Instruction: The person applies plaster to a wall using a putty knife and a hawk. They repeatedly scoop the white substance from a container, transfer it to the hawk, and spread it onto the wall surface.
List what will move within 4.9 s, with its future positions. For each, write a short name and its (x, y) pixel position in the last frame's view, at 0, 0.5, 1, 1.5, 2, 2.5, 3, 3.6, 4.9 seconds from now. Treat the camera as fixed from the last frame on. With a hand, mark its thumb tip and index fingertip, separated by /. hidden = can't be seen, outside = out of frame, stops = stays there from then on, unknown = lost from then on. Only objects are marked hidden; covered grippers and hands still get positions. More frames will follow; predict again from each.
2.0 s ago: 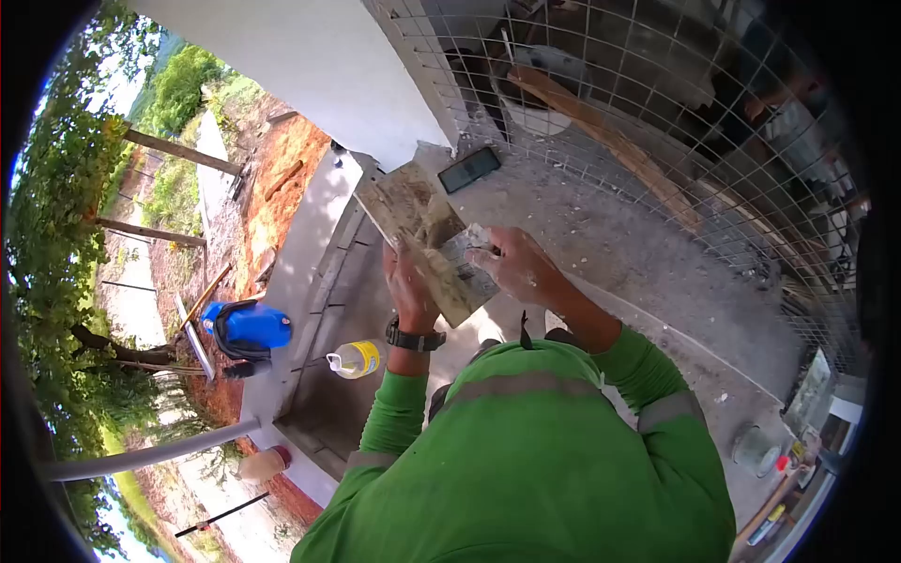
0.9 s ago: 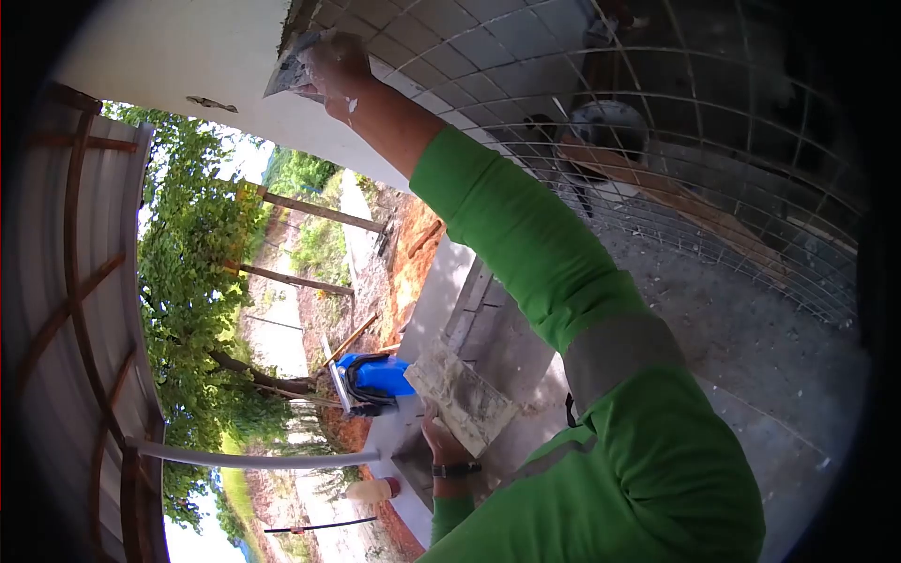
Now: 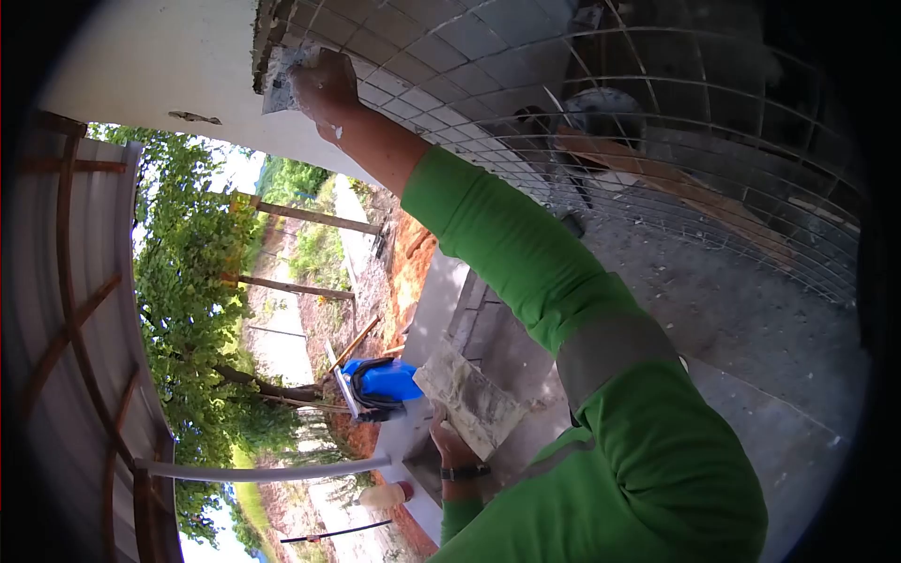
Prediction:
metal putty knife: (286, 77) (273, 59) (287, 65) (296, 57) (279, 38) outside (559, 208) (494, 300) (278, 105)
rectangular plastering hawk: (469, 398) (476, 397) (480, 396) (483, 392) hidden hidden hidden (466, 342) (429, 349)
right hand: (292, 76)/(294, 84) (282, 38)/(285, 50) (298, 56)/(302, 61) (304, 52)/(313, 62) (285, 28)/(295, 26) outside (574, 201)/(574, 193) (501, 304)/(506, 287) (289, 101)/(297, 99)

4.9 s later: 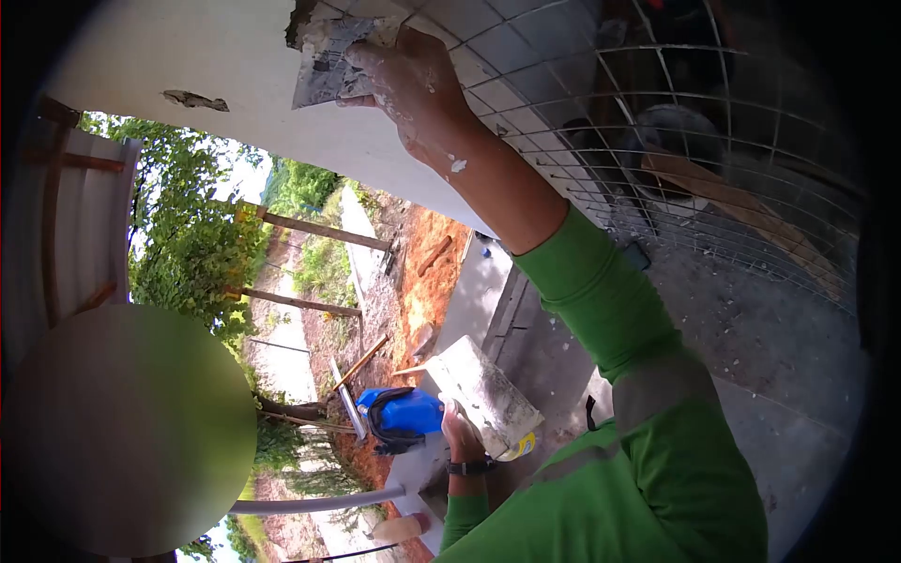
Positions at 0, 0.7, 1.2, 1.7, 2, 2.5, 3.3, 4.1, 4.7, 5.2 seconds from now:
metal putty knife: (334, 61) (306, 29) (320, 2) (337, 42) (307, 53) (311, 12) (313, 32) (566, 224) (265, 48) hidden
rectangular plastering hawk: (484, 396) (498, 397) (497, 400) (496, 404) (496, 403) (501, 402) (501, 400) (520, 386) (526, 382) (507, 380)
right hand: (353, 57)/(364, 56) (316, 9)/(325, 8) outside (347, 55)/(350, 64) (320, 43)/(328, 56) (322, 1)/outside (345, 26)/(340, 19) (583, 219)/(581, 202) (274, 48)/(275, 31) unknown

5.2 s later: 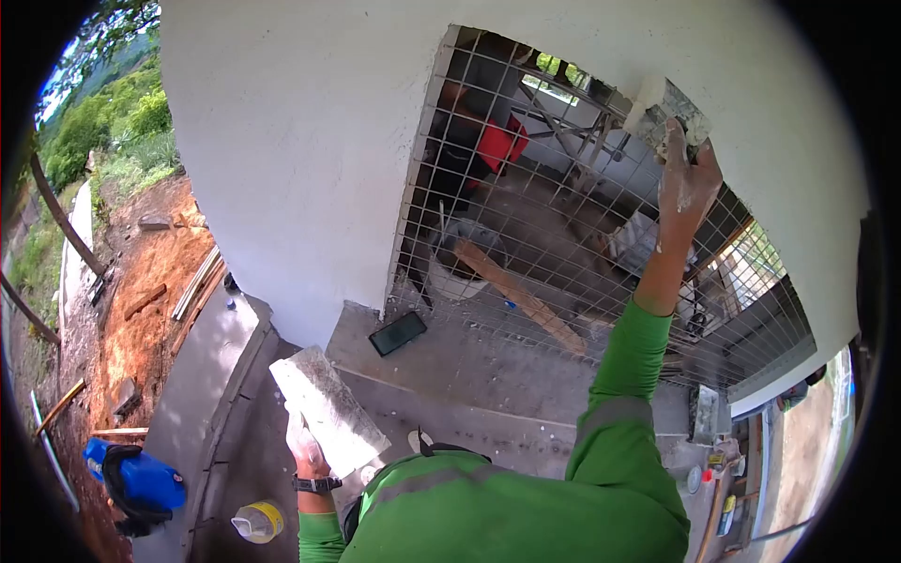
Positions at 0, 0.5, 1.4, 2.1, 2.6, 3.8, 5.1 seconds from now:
metal putty knife: (664, 118) (388, 319) (450, 313) (444, 302) (480, 103) (458, 89) (445, 101)
rectangular plastering hawk: (329, 412) (361, 361) (349, 344) (393, 314) (329, 376) (309, 404) (326, 401)
left hand: (288, 405)/(308, 394) (307, 354)/(341, 342) (321, 353)/(332, 332) (380, 361)/(371, 331) (326, 391)/(317, 378) (299, 413)/(298, 407) (310, 401)/(311, 394)
right hand: (666, 124)/(668, 133) (406, 302)/(398, 298) (456, 330)/(452, 326) (455, 300)/(443, 304) (484, 117)/(484, 118) (458, 103)/(461, 101) (446, 114)/(447, 120)

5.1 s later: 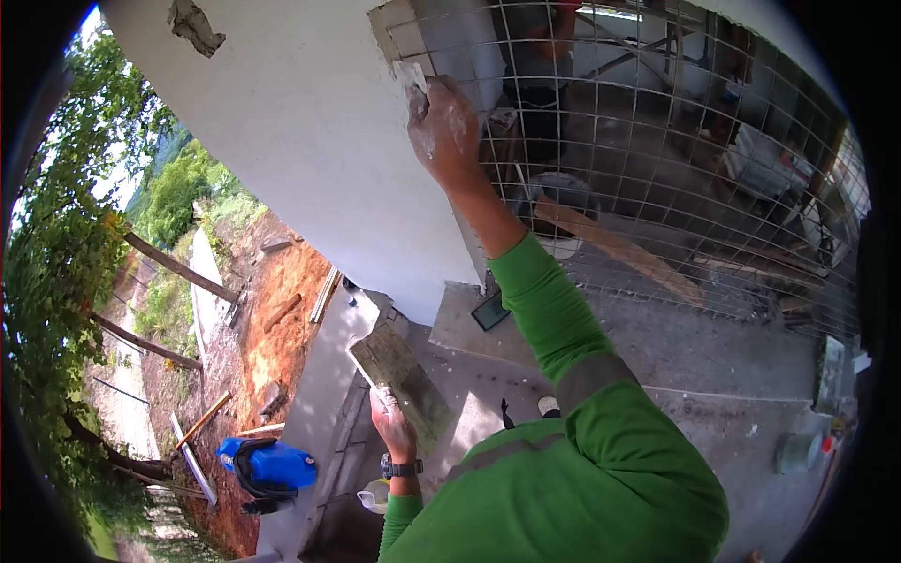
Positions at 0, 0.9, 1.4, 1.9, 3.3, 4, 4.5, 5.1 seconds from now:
metal putty knife: (412, 84) (531, 255) (495, 252) (513, 150) outside (427, 32) outside (680, 31)
rectangular plastering hawk: (401, 387) (417, 289) (435, 260) (395, 268) (409, 359) (416, 367) (410, 397) (418, 514)
left hand: (383, 389)/(389, 382) (387, 295)/(394, 277) (437, 303)/(418, 271) (400, 307)/(380, 285) (415, 383)/(402, 385) (422, 390)/(410, 388) (414, 416)/(401, 409) (417, 516)/(408, 514)
right hand: (420, 96)/(426, 101) (539, 275)/(536, 266) (510, 257)/(495, 254) (530, 157)/(513, 158) (476, 1)/(467, 15) (436, 33)/(428, 52) (536, 10)/(525, 8) (690, 42)/(673, 31)

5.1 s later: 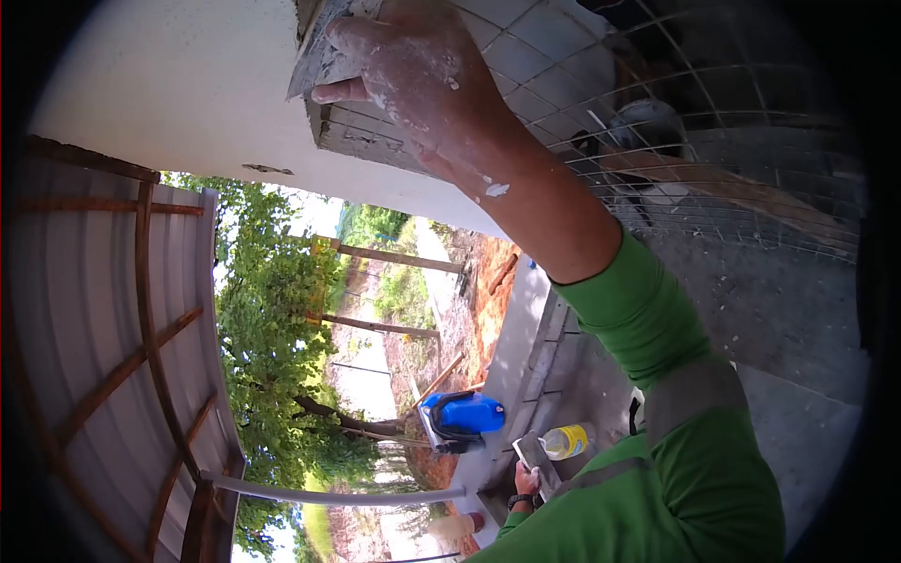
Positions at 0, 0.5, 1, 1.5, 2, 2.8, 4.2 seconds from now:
metal putty knife: (324, 49) (762, 382) (792, 466) hidden hidden hidden hidden
rectangular plastering hawk: (538, 464) (569, 482) (632, 491) (702, 492) hidden hidden hidden
left hand: (536, 466)/(530, 463) (568, 484)/(561, 480) (640, 520)/(636, 509) (721, 488)/(718, 474) unknown

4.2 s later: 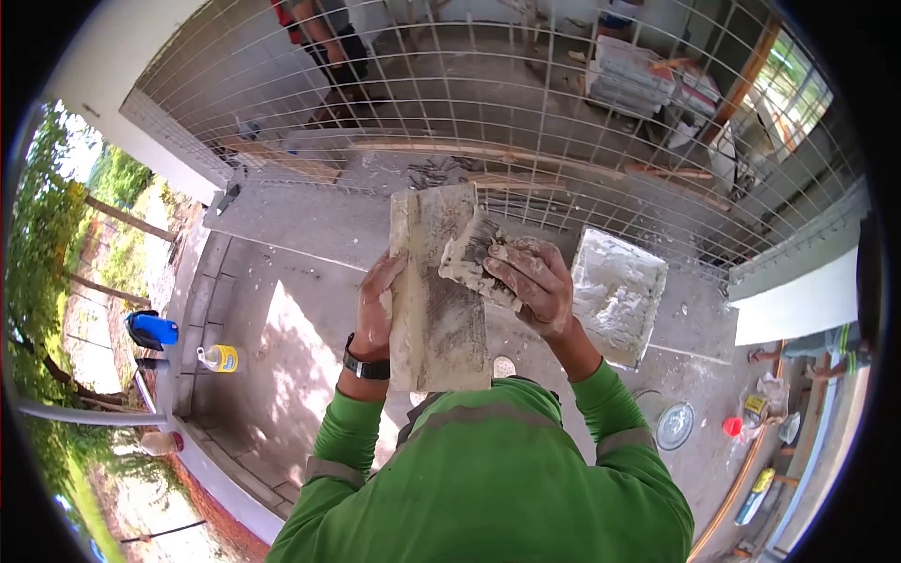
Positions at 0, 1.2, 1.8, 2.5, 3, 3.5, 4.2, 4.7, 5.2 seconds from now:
metal putty knife: (479, 259) (251, 241) (225, 182) (167, 225) (168, 231) (151, 150) (125, 108) (127, 103) (130, 97)
rectangular plastering hawk: (439, 289) (219, 298) (207, 230) (154, 242) (160, 234) (169, 238) (158, 262) (156, 249) (164, 249)
left hand: (397, 278)/(407, 259) (197, 297)/(209, 289) (189, 227)/(200, 222) (144, 242)/(152, 234) (152, 233)/(155, 229) (153, 239)/(160, 234) (143, 262)/(154, 256) (143, 246)/(155, 242) (149, 248)/(160, 243)
right hand: (513, 281)/(497, 264) (255, 241)/(259, 240) (241, 184)/(232, 175) (178, 226)/(168, 222) (171, 232)/(171, 229) (153, 149)/(155, 145) (127, 108)/(131, 104) (129, 103)/(130, 101) (135, 91)/(134, 99)

